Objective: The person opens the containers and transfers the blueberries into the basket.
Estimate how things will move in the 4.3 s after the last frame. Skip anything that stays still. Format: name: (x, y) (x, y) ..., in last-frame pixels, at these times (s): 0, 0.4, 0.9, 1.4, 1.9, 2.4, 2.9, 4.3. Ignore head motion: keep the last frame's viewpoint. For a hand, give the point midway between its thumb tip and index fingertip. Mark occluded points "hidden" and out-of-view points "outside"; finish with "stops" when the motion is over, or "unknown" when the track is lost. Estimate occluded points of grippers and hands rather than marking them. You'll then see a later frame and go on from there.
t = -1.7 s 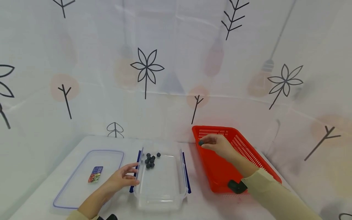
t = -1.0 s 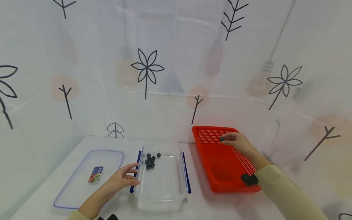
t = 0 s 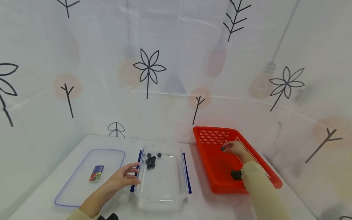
dark blueberry: (223, 149) (219, 161) stops
right hand: (229, 150) (229, 150) (225, 141) (215, 138) (202, 141) (190, 143) (178, 145) (161, 147)

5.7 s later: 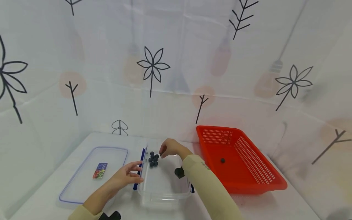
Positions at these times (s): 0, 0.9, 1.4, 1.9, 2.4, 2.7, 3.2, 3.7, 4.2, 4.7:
dark blueberry: (162, 155) (167, 148) (191, 144) (212, 145) (227, 144) (231, 143) (229, 150) (230, 155) (223, 164) (223, 164)
right hand: (166, 157) (170, 148) (194, 145) (215, 145) (231, 144) (236, 143) (234, 151) (236, 157) (240, 152) (229, 144)

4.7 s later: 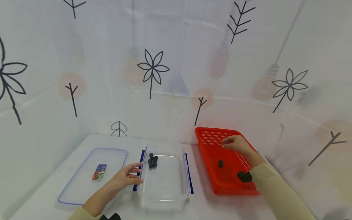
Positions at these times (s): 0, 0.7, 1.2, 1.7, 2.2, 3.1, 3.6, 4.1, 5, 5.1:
dark blueberry: (155, 166) (155, 166) (155, 166) (155, 166) (155, 166) (155, 166) (155, 166) (157, 167) (153, 155) (153, 154)
right hand: (227, 145) (207, 144) (192, 146) (178, 148) (167, 150) (159, 161) (161, 166) (162, 169) (157, 155) (158, 155)

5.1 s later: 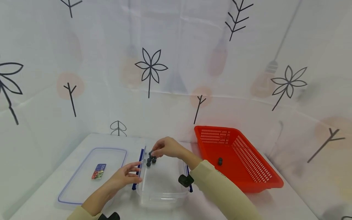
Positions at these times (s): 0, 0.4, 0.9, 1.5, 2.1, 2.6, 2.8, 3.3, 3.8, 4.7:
dark blueberry: (151, 153) (160, 152) (184, 148) (213, 147) (227, 146) (226, 152) (226, 155) (229, 173) stops
right hand: (157, 154) (165, 153) (188, 149) (217, 148) (233, 146) (232, 153) (232, 156) (234, 159) (228, 146) (207, 146)

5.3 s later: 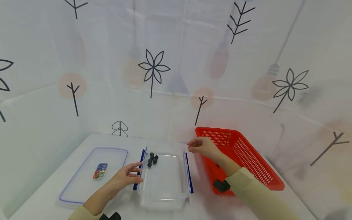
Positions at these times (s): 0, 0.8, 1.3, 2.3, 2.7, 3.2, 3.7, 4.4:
dark blueberry: (149, 165) (149, 165) (149, 165) (149, 165) (149, 165) (149, 167) (149, 168) (155, 154)
right hand: (193, 148) (175, 149) (165, 150) (155, 157) (156, 164) (154, 168) (154, 169) (160, 155)

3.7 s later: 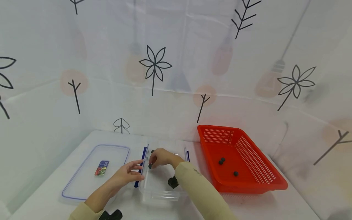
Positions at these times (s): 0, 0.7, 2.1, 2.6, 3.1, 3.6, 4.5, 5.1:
dark blueberry: (150, 166) (156, 153) (215, 142) (228, 144) (232, 152) (226, 167) stops
right hand: (155, 167) (162, 154) (220, 143) (234, 145) (237, 154) (237, 159) (222, 145) (202, 147)

